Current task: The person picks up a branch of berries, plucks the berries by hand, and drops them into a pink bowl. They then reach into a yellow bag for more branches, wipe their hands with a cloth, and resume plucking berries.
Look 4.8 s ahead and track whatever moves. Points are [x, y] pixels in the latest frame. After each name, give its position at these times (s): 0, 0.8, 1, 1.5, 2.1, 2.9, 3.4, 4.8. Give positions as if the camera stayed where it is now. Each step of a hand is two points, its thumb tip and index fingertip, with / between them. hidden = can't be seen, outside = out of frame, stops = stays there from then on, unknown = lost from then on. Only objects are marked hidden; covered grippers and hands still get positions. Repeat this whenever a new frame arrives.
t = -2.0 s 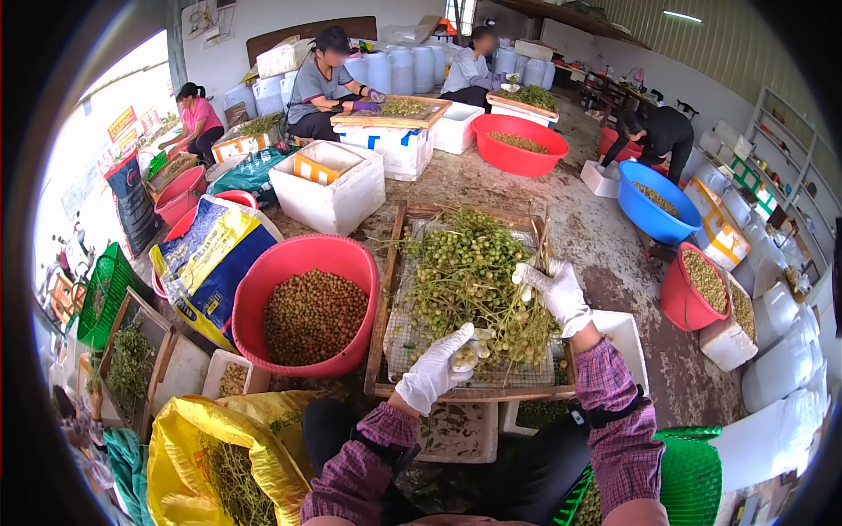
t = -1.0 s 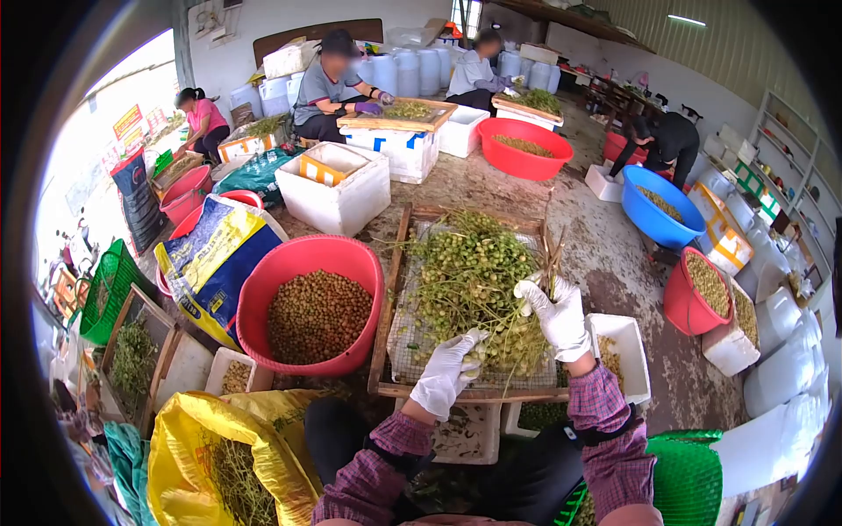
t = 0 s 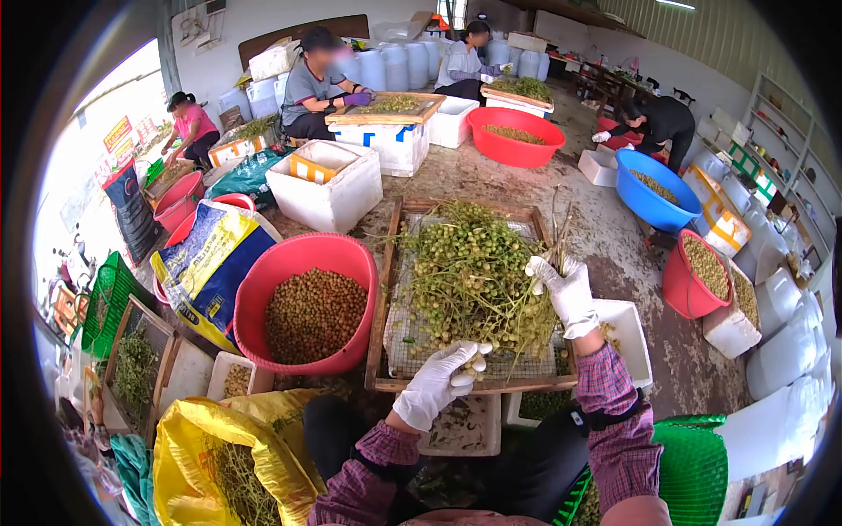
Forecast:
branch of green berries: [526, 310] [480, 310] [478, 308] [477, 310] [491, 304] [491, 311] [511, 304] [496, 324]
handful of plucked berries: [472, 364] [453, 315] [453, 317] [452, 318] [450, 318] [396, 297] hidden hidden
left hand: [470, 346]/[485, 347] [441, 291]/[451, 285] [441, 293]/[451, 287] [458, 308]/[462, 308] [437, 301]/[451, 292] [393, 273]/[402, 270] [338, 255]/[345, 254] [486, 314]/[487, 309]
right hand: [534, 261]/[533, 266] [465, 310]/[464, 300] [462, 307]/[461, 304] [468, 309]/[470, 308] [480, 306]/[488, 298] [483, 301]/[487, 293] [527, 261]/[517, 278] [490, 290]/[486, 304]

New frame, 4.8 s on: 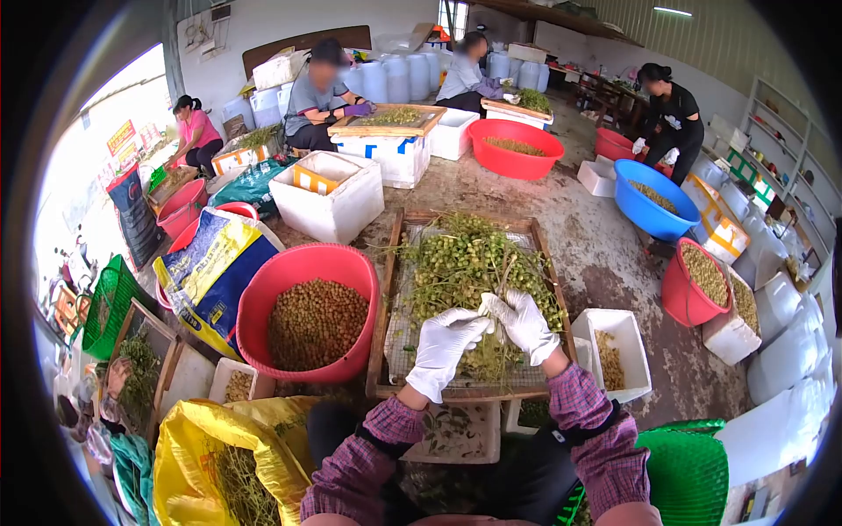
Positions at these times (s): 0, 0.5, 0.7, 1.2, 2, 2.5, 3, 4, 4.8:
branch of green berries: [492, 331] [500, 330] [502, 330] [504, 330] [491, 335] [504, 329] [508, 331] [455, 308] [422, 316]
left hand: [483, 322]/[484, 318] [457, 327]/[462, 328] [475, 338]/[477, 338] [479, 336]/[481, 333] [458, 329]/[465, 322] [441, 326]/[455, 321] [486, 343]/[487, 338] [415, 296]/[434, 295] [397, 274]/[412, 280]
right hand: [486, 299]/[483, 313] [516, 281]/[506, 295] [513, 281]/[503, 296] [508, 286]/[497, 303] [506, 291]/[495, 304] [534, 279]/[522, 295] [528, 274]/[517, 291] [474, 230]/[463, 247] [426, 266]/[420, 273]

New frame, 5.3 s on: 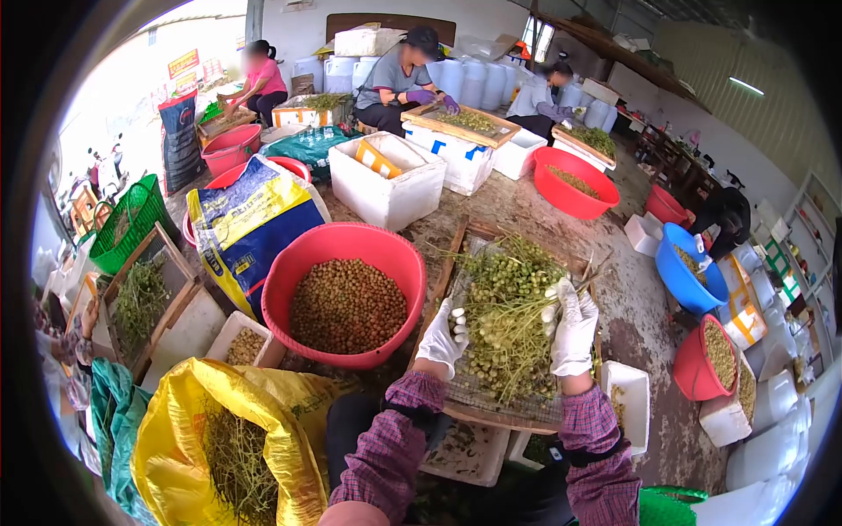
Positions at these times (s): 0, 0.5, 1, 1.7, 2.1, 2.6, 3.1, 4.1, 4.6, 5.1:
branch of green berries: [518, 331] [542, 329] [533, 325] [523, 319] [523, 319] [519, 327] [528, 340] [539, 351] [534, 346] [542, 349]
handful of plucked berries: [455, 325] [432, 289] [365, 260] [346, 264] hidden hidden hidden hidden hidden hidden
left hand: [448, 300]/[459, 312] [420, 265]/[442, 259] [357, 249]/[369, 237] [340, 249]/[351, 247] [349, 255]/[355, 253] [343, 268]/[347, 270] [373, 295]/[371, 288] [374, 299]/[373, 301] [381, 338]/[382, 339] [369, 329]/[373, 328]
right hand: [565, 283]/[552, 293] [592, 282]/[580, 291] [585, 283]/[572, 296] [571, 286]/[560, 299] [566, 285]/[557, 300] [562, 293]/[557, 300] [580, 303]/[572, 312] [582, 315]/[577, 323] [578, 311]/[572, 320] [586, 317]/[579, 327]

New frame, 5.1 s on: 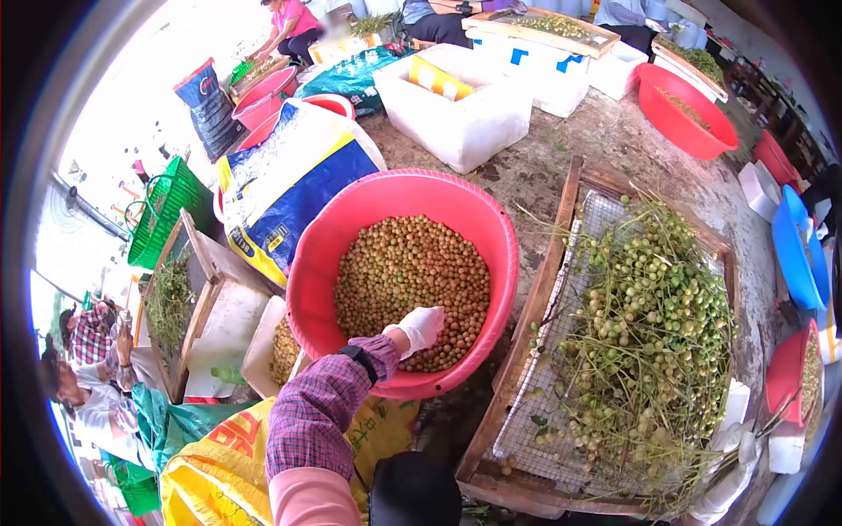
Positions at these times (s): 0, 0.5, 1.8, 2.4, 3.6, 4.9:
branch of green berries: [678, 460] [704, 453] [664, 441] [664, 438] [674, 411] [674, 411]
handful of plucked berries: hidden hidden hidden hidden [604, 515] [476, 522]
left hand: [432, 333]/[438, 331] [431, 325]/[433, 329] [672, 510]/[669, 502] [600, 418]/[607, 424] [618, 496]/[639, 487] [479, 519]/[501, 483]

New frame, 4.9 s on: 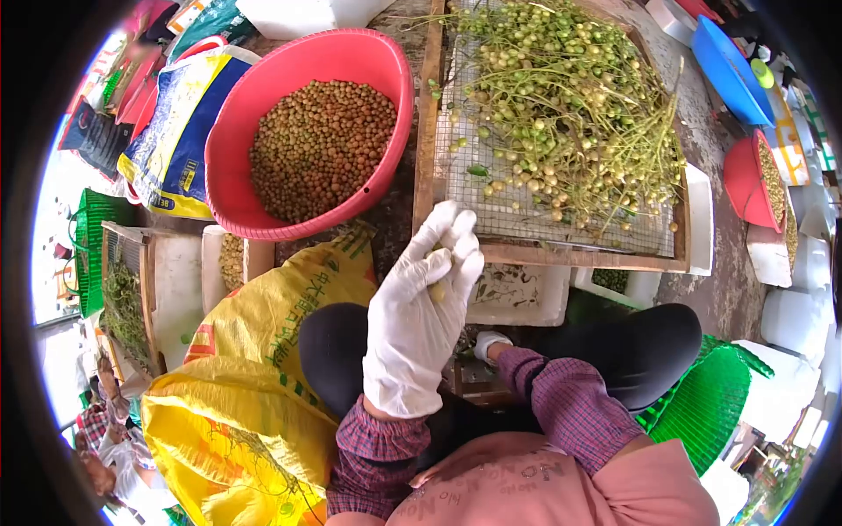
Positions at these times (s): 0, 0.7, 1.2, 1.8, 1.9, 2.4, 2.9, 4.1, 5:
branch of green berries: [621, 160] [621, 160] [621, 160] [621, 160] [621, 160] [621, 160] [621, 160] [636, 148] [649, 160]
handful of plucked berries: [442, 274] [444, 232] [490, 310] [583, 335] [575, 319] [576, 323] hidden hidden hidden
left hand: [440, 260]/[448, 209] [399, 212]/[444, 194] [446, 328]/[494, 240] [559, 289]/[604, 272] [571, 279]/[596, 262] [588, 271]/[591, 275] [312, 103]/[286, 76] [650, 209]/[643, 187] [623, 254]/[625, 282]
right hand: [477, 348]/[479, 344] [465, 346]/[467, 340] [531, 329]/[525, 319] [602, 326]/[598, 306] [629, 311]/[625, 301] [632, 294]/[638, 292] [657, 109]/[666, 113] [706, 103]/[696, 107] [718, 110]/[705, 123]

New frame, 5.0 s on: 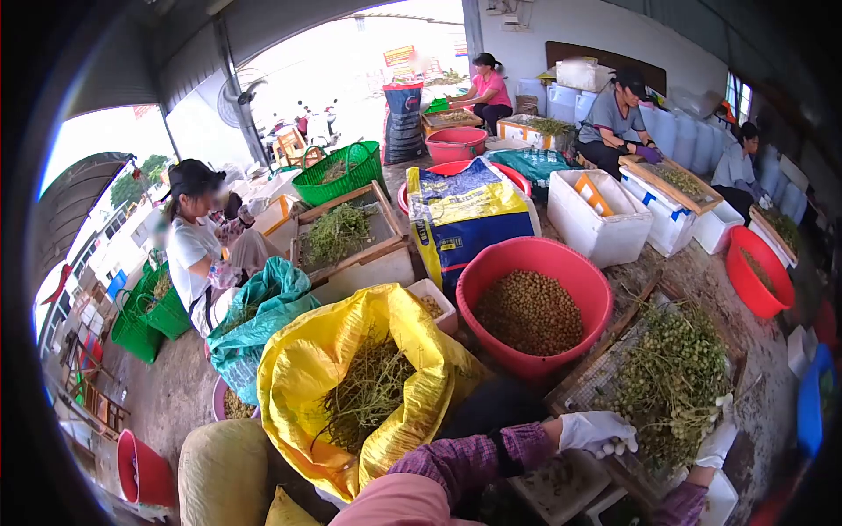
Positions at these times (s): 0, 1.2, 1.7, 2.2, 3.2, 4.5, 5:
handful of plucked berries: hidden [623, 418] hidden hidden [624, 403] [628, 402] hidden
left hand: [636, 428]/[630, 449] [631, 417]/[637, 417] [627, 396]/[637, 407] [626, 408]/[634, 408] [626, 393]/[633, 389] [629, 388]/[644, 386] [629, 416]/[648, 397]
right hand: [731, 396]/[720, 403] [627, 425]/[633, 411] [622, 425]/[630, 420] [640, 414]/[640, 412] [659, 418]/[660, 414] [635, 423]/[647, 411] [637, 416]/[639, 418]

